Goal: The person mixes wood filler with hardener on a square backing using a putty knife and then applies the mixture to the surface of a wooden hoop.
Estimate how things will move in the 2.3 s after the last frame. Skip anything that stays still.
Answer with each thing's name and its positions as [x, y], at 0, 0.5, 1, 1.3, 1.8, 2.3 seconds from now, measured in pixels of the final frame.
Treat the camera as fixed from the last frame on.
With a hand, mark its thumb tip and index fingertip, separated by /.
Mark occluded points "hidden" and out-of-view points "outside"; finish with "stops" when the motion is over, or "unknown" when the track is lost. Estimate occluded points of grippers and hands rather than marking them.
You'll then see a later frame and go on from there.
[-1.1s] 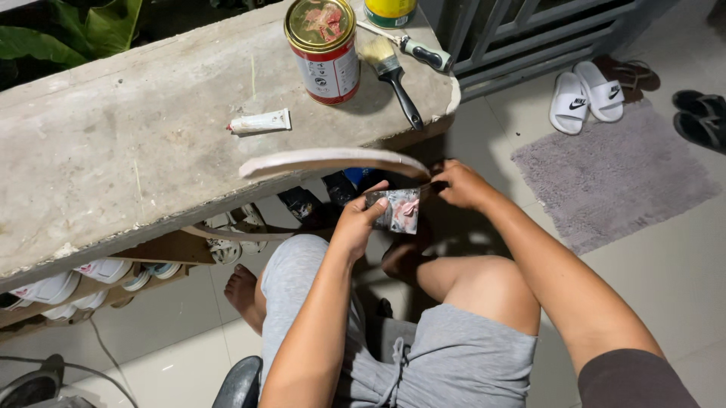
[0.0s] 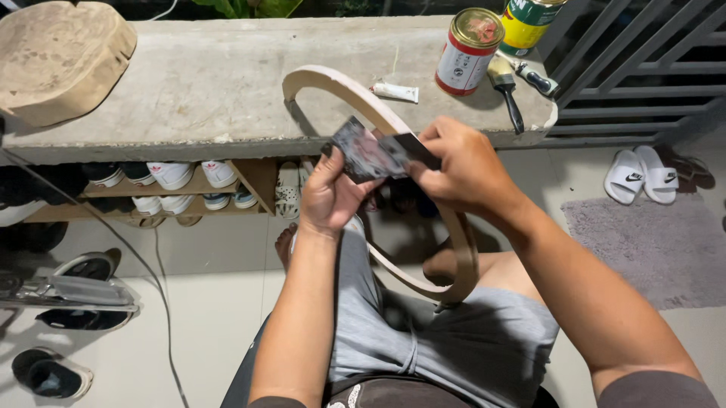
wooden hoop: [417, 153] [363, 217] [305, 240] [315, 224] stops
square metal plate with pink filler: [363, 151] [329, 289] [276, 323] [265, 292] [260, 296] [258, 319]
dark flat putty scraper: [408, 154] [314, 177] [254, 208] [416, 247] [360, 302] [335, 309]
left hand: [340, 144]/[351, 131] [305, 280]/[331, 267] [243, 325]/[283, 276] [239, 286]/[251, 270] [237, 282]/[246, 273] [245, 300]/[256, 295]
right hand: [410, 171]/[420, 164] [326, 189]/[355, 201] [268, 228]/[276, 227] [411, 269]/[423, 252] [359, 303]/[365, 289] [343, 304]/[329, 302]

